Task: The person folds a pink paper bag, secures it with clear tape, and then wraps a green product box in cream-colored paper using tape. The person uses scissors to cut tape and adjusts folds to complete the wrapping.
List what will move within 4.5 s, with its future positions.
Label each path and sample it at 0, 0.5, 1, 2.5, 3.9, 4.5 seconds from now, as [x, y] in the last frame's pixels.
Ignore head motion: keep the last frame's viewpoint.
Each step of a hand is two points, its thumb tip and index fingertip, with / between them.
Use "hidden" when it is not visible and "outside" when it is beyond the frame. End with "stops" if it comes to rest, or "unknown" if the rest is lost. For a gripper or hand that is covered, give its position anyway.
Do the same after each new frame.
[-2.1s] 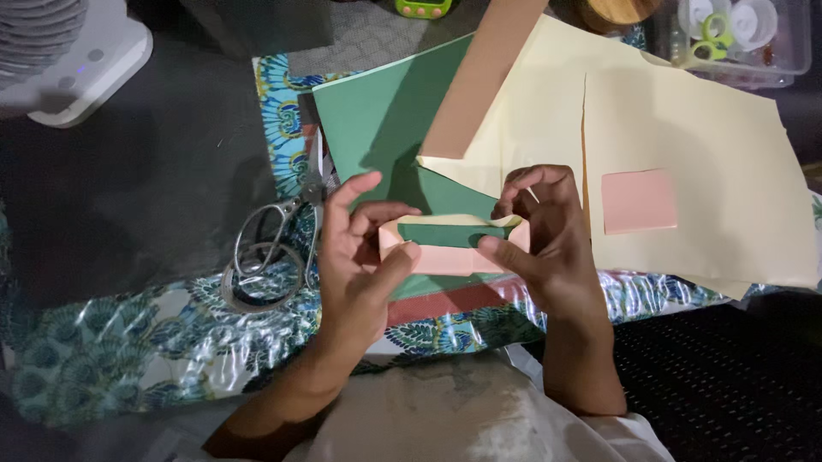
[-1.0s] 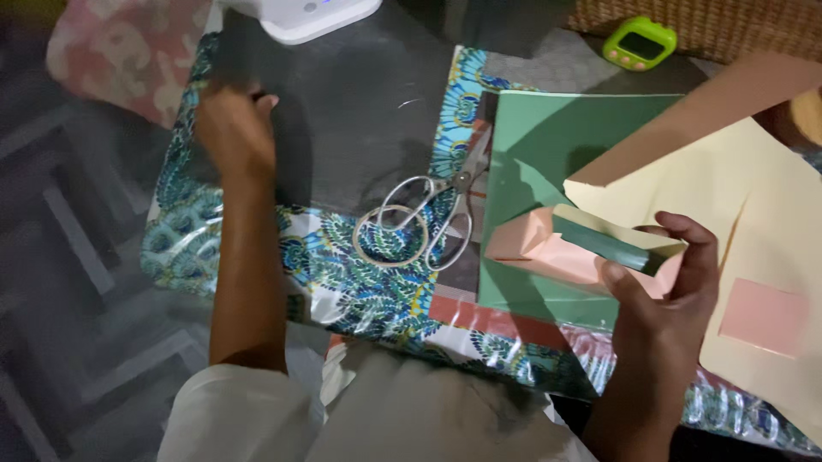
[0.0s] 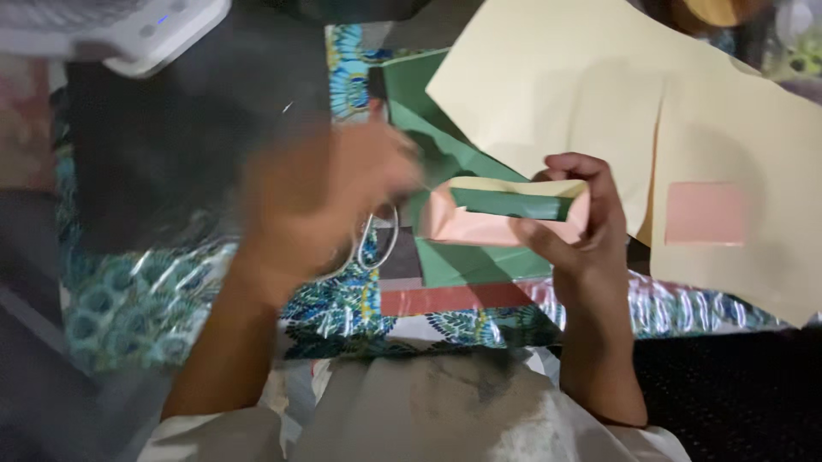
green box wrapped in pink paper: [506, 213] [522, 221] [518, 217] [495, 238] [327, 63] [460, 171]
left hand: [391, 188]/[390, 172] [513, 229]/[508, 224] [471, 226]/[503, 217] [450, 277]/[456, 226] [243, 101]/[247, 101] [416, 153]/[399, 143]
right hand: [518, 225]/[552, 166] [510, 234]/[543, 179] [515, 226]/[542, 182] [535, 249]/[539, 239] [540, 203]/[548, 168] [569, 148]/[574, 132]

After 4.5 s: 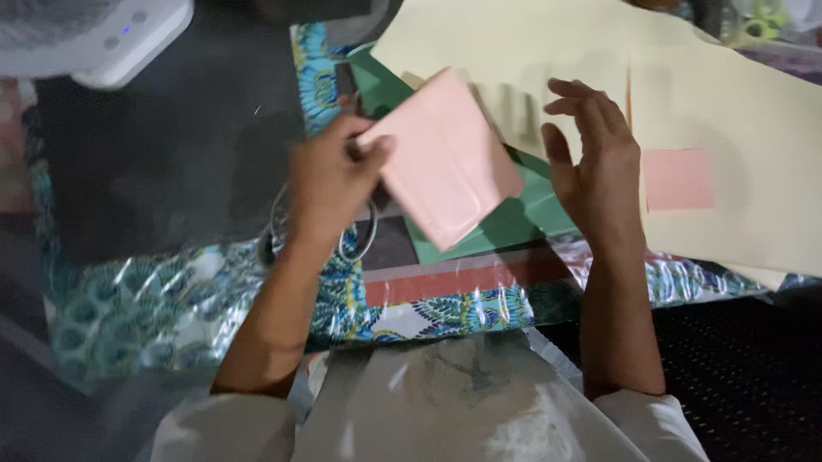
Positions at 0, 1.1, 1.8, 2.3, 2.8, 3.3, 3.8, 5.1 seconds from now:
green box wrapped in pink paper: [441, 158] [474, 193] stops
roll of clear tape: hidden [384, 135] [468, 132] [462, 146] [469, 135] [459, 118] [461, 112] [477, 141]
left hand: [392, 142]/[376, 132] [325, 115]/[322, 93] [439, 125]/[455, 78] [455, 141]/[480, 105] [463, 150]/[472, 79] [472, 167]/[469, 52] [469, 146]/[476, 64] [462, 149]/[475, 108]
right hand: [548, 126]/[553, 109] [509, 134]/[467, 115] [519, 157]/[496, 155] [506, 162]/[485, 163] [518, 151]/[499, 151] [493, 162]/[479, 141] [487, 163]/[475, 136] [525, 166]/[515, 153]

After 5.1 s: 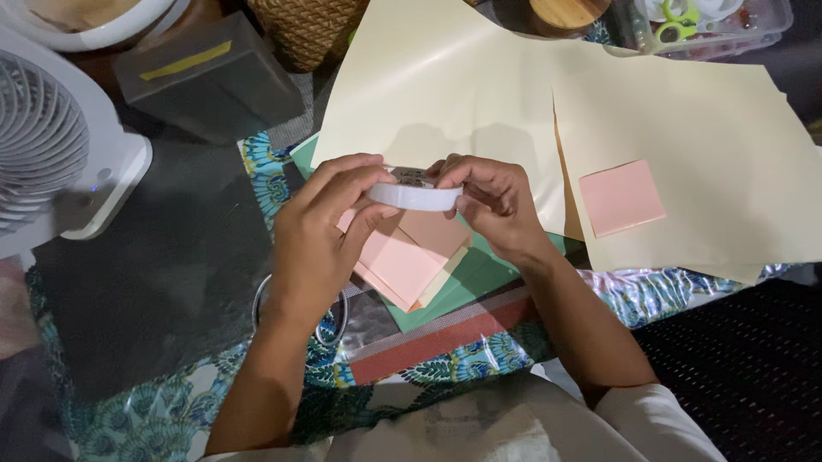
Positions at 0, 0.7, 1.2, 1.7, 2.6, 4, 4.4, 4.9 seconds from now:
green box wrapped in pink paper: [405, 246] [405, 246] [405, 246] [405, 246] [372, 243] [412, 215] [401, 219] [397, 219]
roll of clear tape: [414, 190] [428, 218] [424, 227] [421, 237] [326, 229] [301, 293] [288, 298] [288, 303]
left hand: [387, 205]/[386, 170] [419, 239]/[426, 203] [422, 246]/[441, 221] [435, 256]/[439, 206] [284, 209]/[284, 203] [314, 240]/[315, 220] [328, 247]/[339, 230] [338, 265]/[375, 221]
right hand: [452, 204]/[439, 196] [457, 219]/[433, 167] [433, 211]/[428, 173] [452, 231]/[427, 177] [393, 201]/[393, 147] [458, 193]/[442, 173] [442, 197]/[439, 187] [441, 200]/[422, 189]

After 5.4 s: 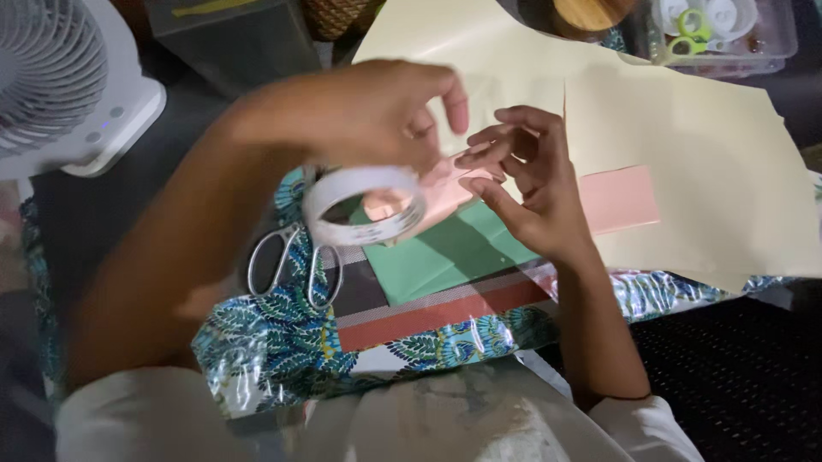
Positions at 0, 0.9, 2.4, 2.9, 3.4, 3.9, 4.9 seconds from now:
green box wrapped in pink paper: [437, 193] [380, 190] [394, 166] stops
roll of clear tape: [365, 205] [261, 227] [359, 285] [363, 285] [360, 290] [362, 285] [434, 289]
large silver scissors: [299, 237] [299, 237] [312, 219] [230, 259] [255, 284] [234, 246] [155, 245]
left hand: [436, 172]/[454, 129] [273, 187]/[244, 145] [305, 242]/[284, 193] [236, 290]/[234, 251] [266, 302]/[286, 257] [221, 268]/[233, 232] [360, 224]/[363, 214]
right hand: [475, 185]/[500, 118] [416, 216]/[418, 141] [360, 278]/[325, 223] [361, 268]/[333, 222] [360, 278]/[330, 234] [366, 286]/[336, 211] [411, 312]/[394, 224]

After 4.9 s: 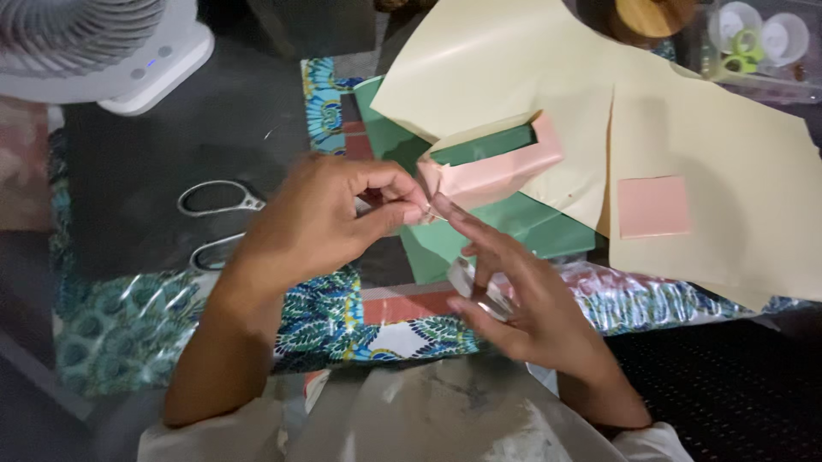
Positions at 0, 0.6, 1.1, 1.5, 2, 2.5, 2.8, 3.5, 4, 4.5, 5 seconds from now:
green box wrapped in pink paper: [492, 162] [492, 162] [492, 186] [493, 188] [481, 191] [478, 183] [476, 183] [466, 186] [469, 183] [461, 191] [456, 183]
roll of clear tape: [483, 289] [587, 221] [571, 226] [558, 230] [554, 230] [551, 229] stops
left hand: [418, 212]/[421, 202] [431, 137]/[441, 106] [442, 194]/[468, 103] [449, 191]/[486, 83] [487, 164]/[485, 158] [491, 156]/[479, 143] [483, 155]/[468, 143] [472, 167]/[447, 136] [437, 195]/[408, 143] [505, 165]/[480, 108] [417, 210]/[381, 153]
right hand: [452, 308]/[453, 217] [526, 191]/[522, 118] [520, 190]/[519, 148] [525, 167]/[520, 152] [522, 164]/[518, 153] [518, 162]/[513, 151] [515, 165]/[511, 151] [511, 162]/[508, 152] [512, 162]/[509, 151] [510, 168]/[505, 147] [511, 169]/[503, 146]

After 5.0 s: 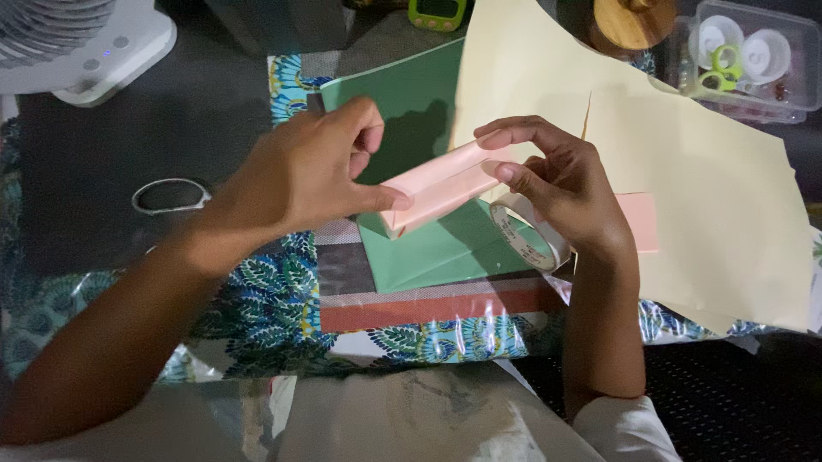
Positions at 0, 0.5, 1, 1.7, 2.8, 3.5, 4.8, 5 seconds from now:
green box wrapped in pink paper: [441, 186] [485, 179] stops
roll of clear tape: [529, 232] [530, 252] [413, 321] [339, 283] [338, 249] [356, 263] [356, 271] [357, 272]
large silver scissors: [177, 199] [177, 199] [177, 199] [177, 199] [177, 199] [243, 216] [242, 260] [241, 263]
left hand: [402, 212]/[366, 154] [324, 217]/[299, 188] [415, 311]/[399, 284] [333, 256]/[328, 228] [319, 193]/[295, 176] [200, 216]/[221, 178] [243, 275]/[259, 233] [248, 276]/[258, 241]
right hand: [496, 172]/[489, 149] [592, 215]/[583, 155] [437, 314]/[411, 231] [353, 282]/[338, 196] [343, 275]/[331, 207] [345, 257]/[322, 216] [348, 247]/[330, 217] [345, 249]/[326, 214]

